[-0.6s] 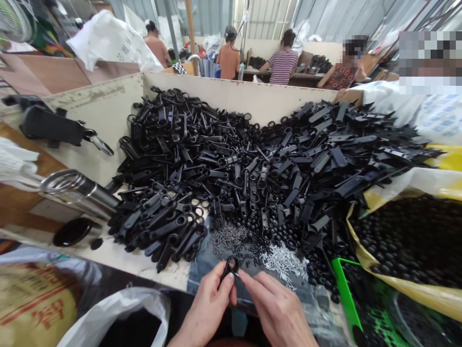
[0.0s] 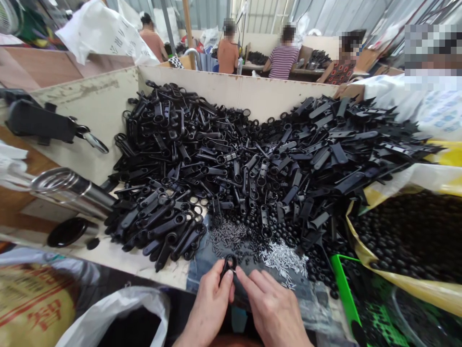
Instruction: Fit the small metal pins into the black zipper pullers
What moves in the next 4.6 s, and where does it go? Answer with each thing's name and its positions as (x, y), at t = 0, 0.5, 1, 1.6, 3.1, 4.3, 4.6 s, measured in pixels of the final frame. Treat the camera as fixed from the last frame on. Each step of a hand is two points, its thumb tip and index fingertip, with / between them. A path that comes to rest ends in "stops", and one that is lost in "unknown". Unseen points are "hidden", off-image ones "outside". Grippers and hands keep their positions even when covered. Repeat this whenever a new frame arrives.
black ring-ended zipper puller: (227, 269) (227, 269) (229, 270) (216, 261) (224, 272) (232, 268) (232, 264)
thin metal pick tool: hidden hidden hidden (269, 318) (293, 192) hidden hidden
left hand: (235, 267)/(235, 279) (237, 268)/(234, 277) (233, 274)/(235, 271) (233, 268)/(232, 270) (230, 264)/(232, 252) (232, 263)/(236, 250) (234, 263)/(237, 249)
right hand: (252, 283)/(236, 269) (251, 285)/(236, 270) (235, 291)/(230, 277) (289, 319)/(271, 304) (287, 202)/(288, 204) (246, 290)/(239, 281) (245, 287)/(237, 279)

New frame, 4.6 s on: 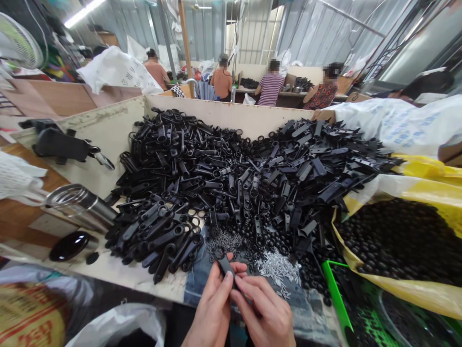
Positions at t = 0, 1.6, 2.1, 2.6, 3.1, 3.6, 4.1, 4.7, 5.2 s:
black ring-ended zipper puller: hidden hidden hidden hidden (179, 284) (211, 279) (211, 286) (230, 282) (231, 303)
thin metal pick tool: hidden hidden hidden hidden (205, 231) (217, 225) (227, 219) hidden hidden
small black plastic lever plate: hidden hidden hidden hidden hidden (255, 225) (251, 246) (246, 276) (242, 291)
left hand: (229, 269)/(232, 257) (165, 227)/(171, 214) (209, 220)/(218, 223) (214, 214)/(215, 220) (195, 260)/(196, 259) (216, 262)/(227, 263) (212, 258)/(227, 262) (247, 275)/(242, 282) (232, 274)/(245, 280)

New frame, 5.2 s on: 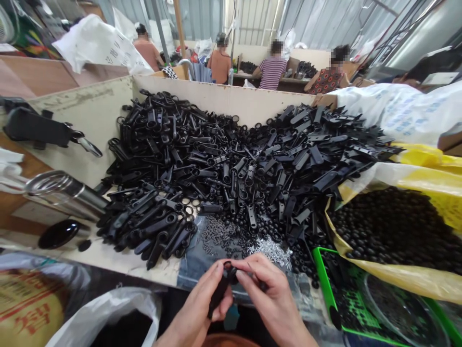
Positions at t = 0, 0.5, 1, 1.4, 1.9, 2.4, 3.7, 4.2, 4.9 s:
black ring-ended zipper puller: (221, 287) (214, 296) (223, 288) (226, 294) (229, 289) (208, 292) (214, 256) (207, 257) (211, 258)
left hand: (223, 260)/(236, 266) (218, 279)/(234, 282) (229, 289)/(234, 278) (232, 296)/(238, 290) (215, 301)/(227, 274) (221, 303)/(217, 291) (212, 256)/(214, 256) (208, 254)/(211, 260) (224, 255)/(225, 259)
right hand: (241, 271)/(231, 267) (232, 273)/(222, 278) (234, 281)/(227, 275) (240, 289)/(230, 286) (229, 288)/(227, 272) (216, 277)/(210, 274) (242, 259)/(238, 267) (231, 256)/(228, 259) (239, 247)/(238, 254)

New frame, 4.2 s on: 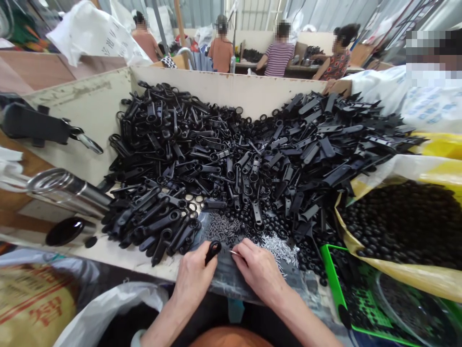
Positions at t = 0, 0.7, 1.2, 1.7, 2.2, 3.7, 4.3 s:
black ring-ended zipper puller: (212, 254) (215, 255) (214, 264) (217, 267) (226, 263) (229, 272) (229, 272)
thin metal pick tool: (234, 253) hidden hidden hidden hidden hidden (241, 289)
left hand: (212, 251)/(215, 257) (228, 252)/(229, 256) (229, 258)/(224, 267) (232, 263)/(230, 271) (241, 266)/(228, 271) (235, 288)/(240, 272) (235, 272)/(238, 285)
right hand: (236, 252)/(233, 256) (245, 245)/(243, 252) (231, 255)/(230, 259) (235, 264)/(235, 270) (244, 267)/(242, 270) (238, 270)/(234, 276) (241, 277)/(233, 284)

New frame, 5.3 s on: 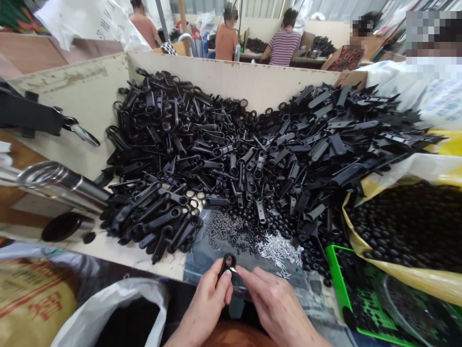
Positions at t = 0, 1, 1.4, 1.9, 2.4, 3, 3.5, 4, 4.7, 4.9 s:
black ring-ended zipper puller: (226, 268) (223, 261) (222, 258) (226, 250) (230, 254) (230, 255) (235, 256) (235, 267) (237, 265) (237, 263)
thin metal pick tool: (234, 270) (268, 228) (281, 212) (277, 203) (250, 262) (256, 265) (253, 264) (251, 263) hidden hidden
right hand: (249, 282)/(232, 269) (245, 295)/(233, 280) (282, 216)/(276, 214) (275, 214)/(269, 213) (240, 265)/(232, 261) (235, 267)/(230, 268) (238, 268)/(253, 271) (237, 273)/(240, 270) (232, 268)/(234, 274) (232, 265)/(233, 273)

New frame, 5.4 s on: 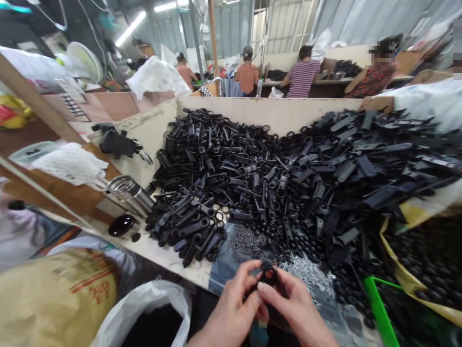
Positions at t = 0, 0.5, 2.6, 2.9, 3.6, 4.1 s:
black ring-ended zipper puller: (265, 279) (259, 285) hidden (251, 319) (270, 309) (283, 316)
round black plastic cap: hidden hidden hidden hidden (273, 294) (284, 305)
right hand: (257, 282)/(257, 286) (252, 284)/(261, 297) unknown

